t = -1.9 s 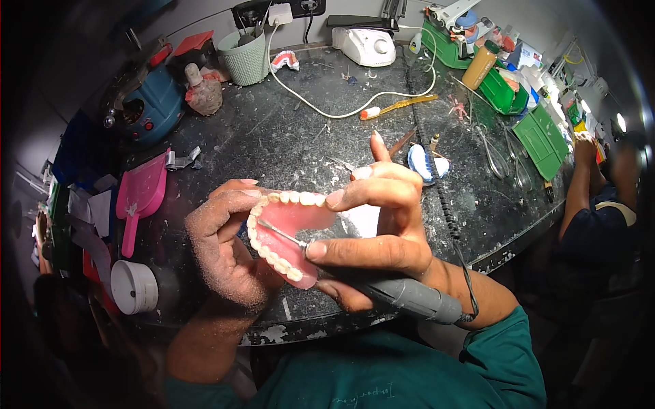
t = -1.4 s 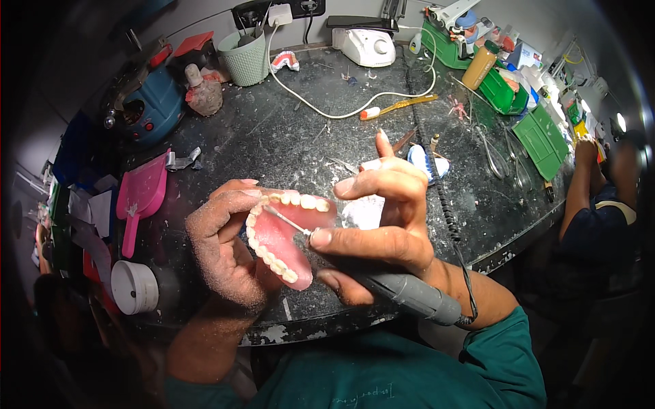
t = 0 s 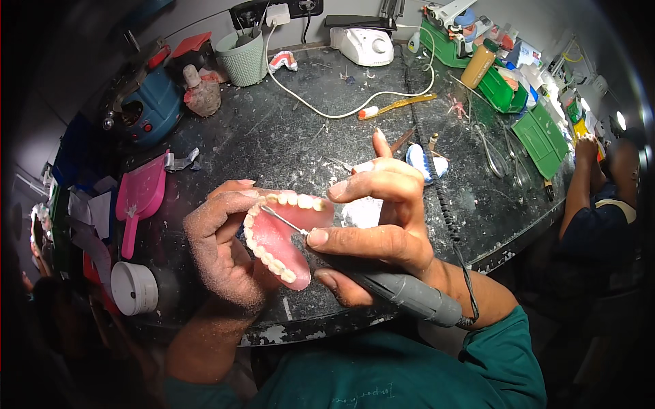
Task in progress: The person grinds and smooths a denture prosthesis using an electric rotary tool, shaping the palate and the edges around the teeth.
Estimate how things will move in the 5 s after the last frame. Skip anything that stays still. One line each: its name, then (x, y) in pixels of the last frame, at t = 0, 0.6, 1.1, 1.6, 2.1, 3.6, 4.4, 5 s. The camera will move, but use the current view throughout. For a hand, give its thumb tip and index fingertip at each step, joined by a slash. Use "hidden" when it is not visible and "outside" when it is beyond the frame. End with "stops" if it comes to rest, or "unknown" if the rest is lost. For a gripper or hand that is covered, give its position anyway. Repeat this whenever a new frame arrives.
pink upper denture with white teeth: (281, 233) (281, 232) (279, 231) (275, 229) (275, 232) (267, 223) (263, 216) (264, 218)
gray electric rotary handpiece: (384, 282) (385, 285) (378, 287) (378, 289) (378, 291) (371, 289) stops
left hand: (304, 241)/(242, 193) (307, 242)/(242, 195) (305, 256)/(236, 193) (301, 264)/(233, 191) (298, 280)/(230, 191) (281, 267)/(237, 177) (265, 218)/(240, 174) (262, 217)/(243, 175)
right hand: (316, 270)/(314, 246) (317, 269)/(314, 246) (315, 268)/(308, 255) (313, 269)/(310, 257) (313, 272)/(308, 258) (312, 277)/(304, 254) (311, 275)/(299, 261) (310, 259)/(299, 255)

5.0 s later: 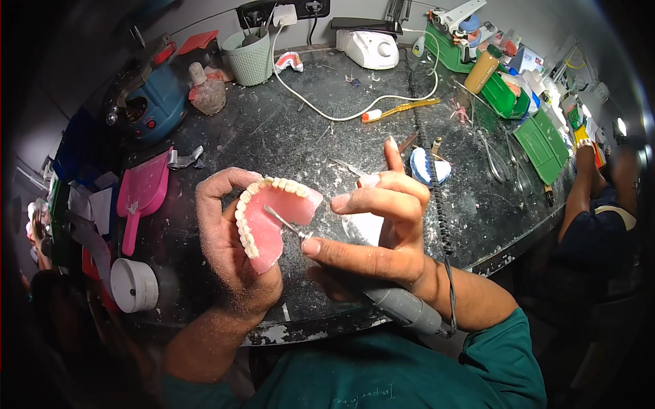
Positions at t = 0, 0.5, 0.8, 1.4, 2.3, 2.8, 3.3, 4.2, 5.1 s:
gray electric rotary handpiece: (375, 290) (372, 293) (373, 296) (373, 296) (372, 293) (375, 291) (379, 296) (385, 303) (378, 295)
left hand: (269, 216)/(250, 174) (268, 216)/(249, 174) (268, 215)/(245, 173) (275, 226)/(251, 178) (265, 197)/(257, 173) (264, 197)/(252, 169) (274, 224)/(246, 173) (275, 268)/(246, 171) (267, 245)/(245, 171)
right hand: (315, 259)/(305, 254) (317, 266)/(305, 258) (316, 272)/(306, 264) (314, 273)/(305, 265) (320, 262)/(305, 261) (313, 278)/(308, 265) (312, 288)/(306, 268) (321, 302)/(308, 281) (316, 292)/(308, 268)

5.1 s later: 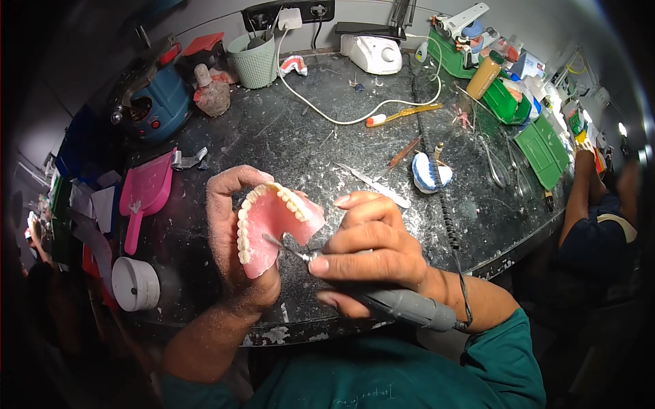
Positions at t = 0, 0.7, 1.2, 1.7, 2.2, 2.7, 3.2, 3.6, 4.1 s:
pink upper denture with white teeth: (272, 223) (286, 225) (284, 226) (284, 227) (288, 230) (289, 230) (290, 234) stops
left hand: (275, 246)/(252, 172) (304, 259)/(258, 175) (305, 264)/(256, 171) (299, 271)/(263, 173) (305, 270)/(256, 177) (307, 270)/(254, 179) (311, 263)/(252, 178) stops

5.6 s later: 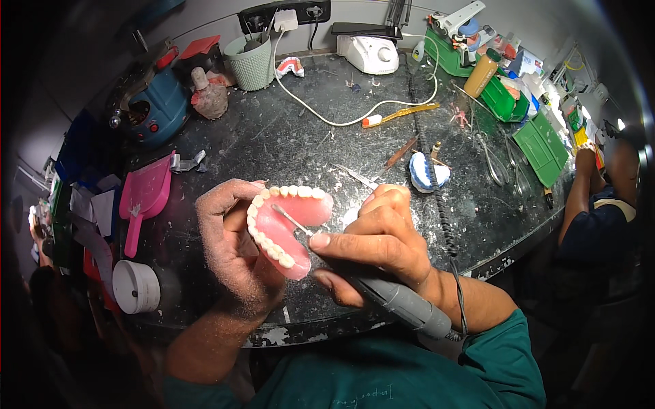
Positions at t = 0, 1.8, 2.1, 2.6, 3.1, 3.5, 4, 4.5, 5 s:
pink upper denture with white teeth: (283, 223) (276, 220) (274, 222) (275, 220) (274, 222) (278, 226) (274, 226) (271, 217) (268, 211)
left hand: (300, 262)/(246, 183) (297, 268)/(239, 178) (294, 266)/(237, 179) (298, 264)/(237, 179) (292, 264)/(242, 179) (300, 269)/(254, 183) (289, 256)/(250, 176) (273, 229)/(249, 178) (278, 244)/(241, 175)
right hand: (319, 268)/(314, 241) (319, 271)/(314, 239) (322, 266)/(320, 235) (323, 263)/(319, 235) (316, 275)/(308, 245) (314, 281)/(306, 256) (312, 286)/(305, 261) (318, 283)/(303, 249) (318, 278)/(304, 240)

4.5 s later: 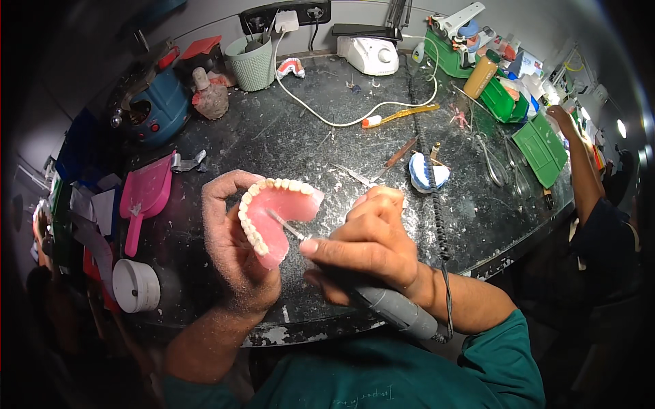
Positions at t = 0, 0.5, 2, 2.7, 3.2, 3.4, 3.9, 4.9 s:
pink upper denture with white teeth: (272, 215) (270, 209) (275, 214) (276, 213) (263, 205) (263, 205) (267, 212) (267, 210)
left hand: (274, 227)/(251, 177) (279, 241)/(243, 174) (287, 259)/(249, 175) (294, 259)/(246, 172) (272, 239)/(243, 170) (269, 236)/(246, 171) (274, 209)/(264, 172) (263, 231)/(264, 174)
right hand: (319, 281)/(304, 246) (318, 276)/(305, 238) (319, 274)/(306, 237) (317, 263)/(308, 233) (322, 270)/(312, 230) (320, 273)/(308, 234) (309, 274)/(302, 248) (311, 280)/(299, 245)

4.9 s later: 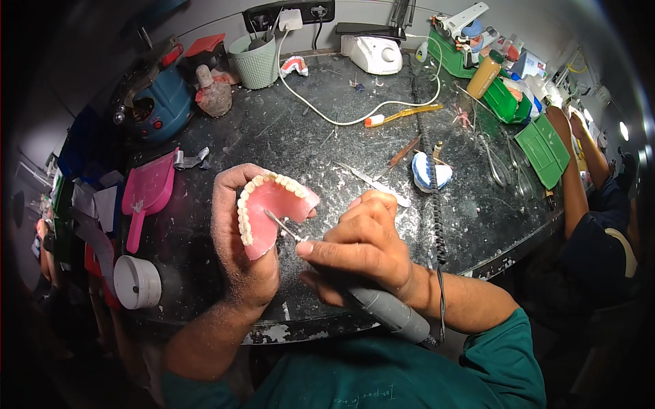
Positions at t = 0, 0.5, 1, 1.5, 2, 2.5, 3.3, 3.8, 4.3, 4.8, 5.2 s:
pink upper denture with white teeth: (269, 208) (272, 213) (272, 213) (270, 212) (268, 214) (274, 216) (290, 196) (325, 129) (323, 144) (314, 152) (327, 171)
gray electric rotary handpiece: (367, 296) (369, 303) (371, 305) (372, 308) (371, 304) (372, 298) (391, 193) (405, 163) (412, 166) (410, 184) (387, 202)
left hand: (265, 228)/(267, 171) (262, 211)/(270, 170) (267, 235)/(271, 170) (253, 260)/(270, 171) (257, 254)/(270, 172) (266, 237)/(269, 174) (290, 180)/(282, 154) (304, 134)/(291, 109) (310, 173)/(305, 94) (284, 175)/(283, 152) (309, 198)/(312, 177)
right hand: (313, 278)/(301, 243) (308, 290)/(298, 264) (307, 295)/(298, 273) (322, 303)/(297, 281) (320, 300)/(297, 273) (305, 287)/(300, 265) (326, 193)/(328, 158) (350, 142)/(361, 114) (359, 146)/(370, 117) (355, 162)/(364, 133) (322, 185)/(350, 141)

